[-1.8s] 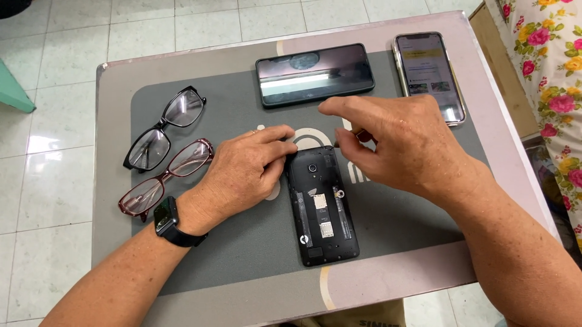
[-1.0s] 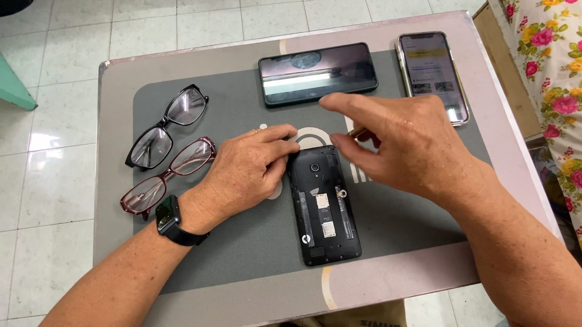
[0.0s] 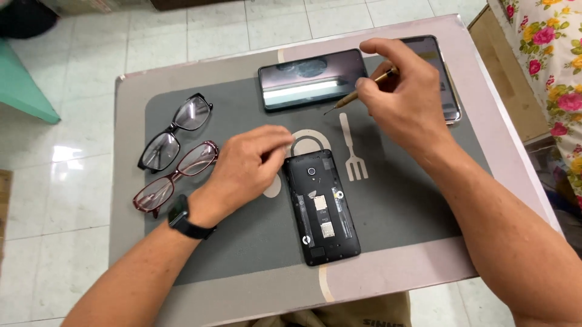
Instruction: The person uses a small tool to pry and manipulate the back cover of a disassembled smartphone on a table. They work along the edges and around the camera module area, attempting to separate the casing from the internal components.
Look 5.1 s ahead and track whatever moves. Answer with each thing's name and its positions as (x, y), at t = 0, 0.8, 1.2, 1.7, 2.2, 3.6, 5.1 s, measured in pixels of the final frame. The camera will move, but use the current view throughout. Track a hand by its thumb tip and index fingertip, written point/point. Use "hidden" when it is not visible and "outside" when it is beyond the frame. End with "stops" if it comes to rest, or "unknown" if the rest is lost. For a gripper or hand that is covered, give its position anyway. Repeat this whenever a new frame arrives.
small gold-handled screwdriver: (359, 93) (372, 84) hidden hidden hidden (351, 127) (312, 142)
left hand: (283, 147)/(295, 141) (328, 113)/(328, 109) (329, 111)/(334, 105) (309, 109)/(302, 110) (296, 115)/(297, 116) (268, 190)/(277, 153) (296, 200)/(278, 168)
right hand: (365, 82)/(359, 50) (373, 76)/(371, 41) (491, 157)/(467, 137) unknown

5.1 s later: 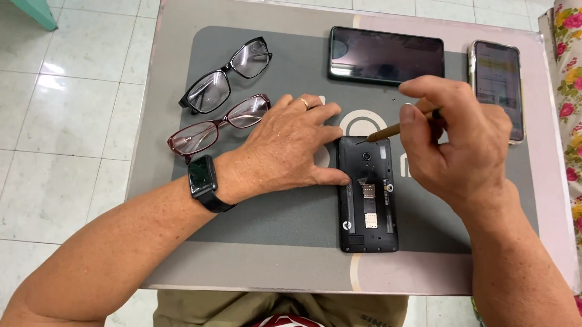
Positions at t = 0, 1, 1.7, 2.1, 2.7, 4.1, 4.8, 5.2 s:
small gold-handled screwdriver: (397, 129) (372, 128) (372, 114) (372, 119) (375, 120) (373, 123) (364, 129) (369, 126)
left hand: (346, 184)/(331, 146) (345, 185)/(336, 142) (344, 184)/(334, 143) (344, 183)/(334, 143) (328, 191)/(320, 137) (310, 223)/(326, 165) (342, 228)/(358, 180) (343, 229)/(360, 180)
right hand: (411, 104)/(409, 91) (381, 110)/(374, 90) (357, 107)/(359, 98) (356, 106)/(351, 97) (378, 118)/(352, 101) (373, 118)/(350, 91) (383, 108)/(362, 98) (386, 115)/(361, 108)

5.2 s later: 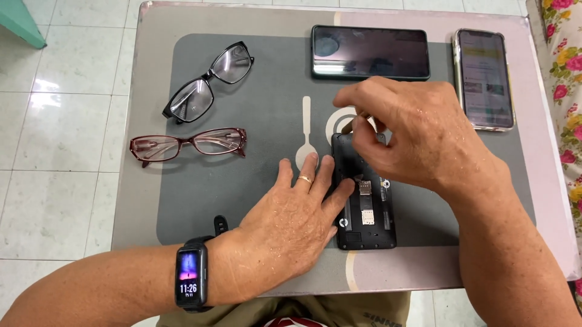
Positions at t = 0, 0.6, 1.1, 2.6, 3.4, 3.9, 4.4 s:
small gold-handled screwdriver: (353, 124) (350, 128) (350, 128) (352, 123) (365, 120) (351, 128) (353, 123)
right hand: (369, 111)/(343, 105) (365, 104)/(345, 102) (368, 106)/(342, 100) (364, 114)/(328, 101) (348, 108)/(342, 95) (365, 109)/(339, 91) (366, 117)/(329, 96)

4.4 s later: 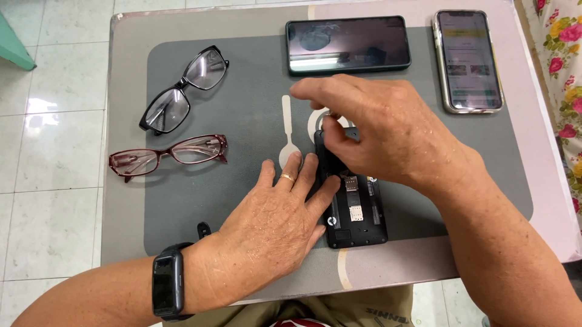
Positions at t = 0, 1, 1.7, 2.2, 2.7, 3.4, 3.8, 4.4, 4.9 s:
small gold-handled screwdriver: (327, 118) (343, 112) hidden hidden hidden (337, 111) (341, 108) (334, 114) (342, 108)
right hand: (340, 111)/(299, 93) (315, 108)/(318, 90) (343, 93)/(315, 87) (338, 94)/(314, 75) (345, 98)/(323, 84) (319, 97)/(319, 92) (318, 97)/(323, 85) (332, 111)/(305, 94) (327, 108)/(319, 90)

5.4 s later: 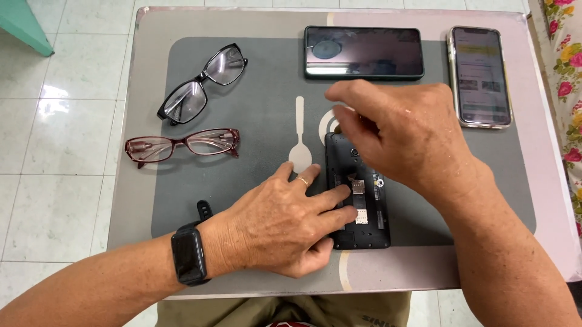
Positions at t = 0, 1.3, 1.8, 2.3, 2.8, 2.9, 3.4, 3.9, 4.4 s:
small gold-handled screwdriver: (340, 128) (340, 128) (339, 128) (340, 129) (336, 130) (337, 130) (337, 129) (342, 126) (350, 123)
left hand: (325, 236)/(349, 210) (343, 244)/(309, 221) (341, 288)/(335, 229) (337, 297)/(347, 240) (336, 297)/(347, 240) (336, 297)/(347, 240) (337, 278)/(331, 231) (335, 268)/(328, 226) (335, 259)/(325, 225)
right hand: (349, 100)/(338, 100) (361, 108)/(329, 95) (349, 104)/(341, 106) (361, 104)/(329, 99) (354, 106)/(324, 97) (357, 116)/(320, 101) (350, 109)/(327, 100) (368, 99)/(335, 93) (371, 109)/(339, 97)

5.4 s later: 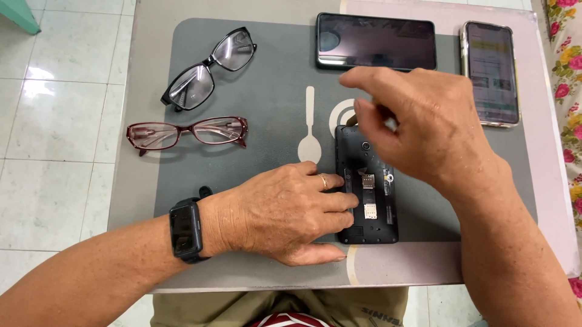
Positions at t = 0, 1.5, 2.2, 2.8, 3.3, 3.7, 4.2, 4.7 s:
small gold-handled screwdriver: (354, 120) (356, 120) (355, 121) (369, 113) (355, 121) stops
left hand: (344, 251)/(331, 221) (343, 250)/(336, 221) (343, 251)/(338, 220) (344, 251)/(335, 221) (343, 266)/(345, 224) (345, 253)/(340, 221) stops
right hand: (371, 97)/(350, 84) (376, 104)/(342, 79) (372, 101)/(347, 80) (361, 102)/(349, 85) (381, 104)/(348, 87) (383, 108)/(355, 89) (371, 97)/(361, 96) (381, 104)/(352, 89)

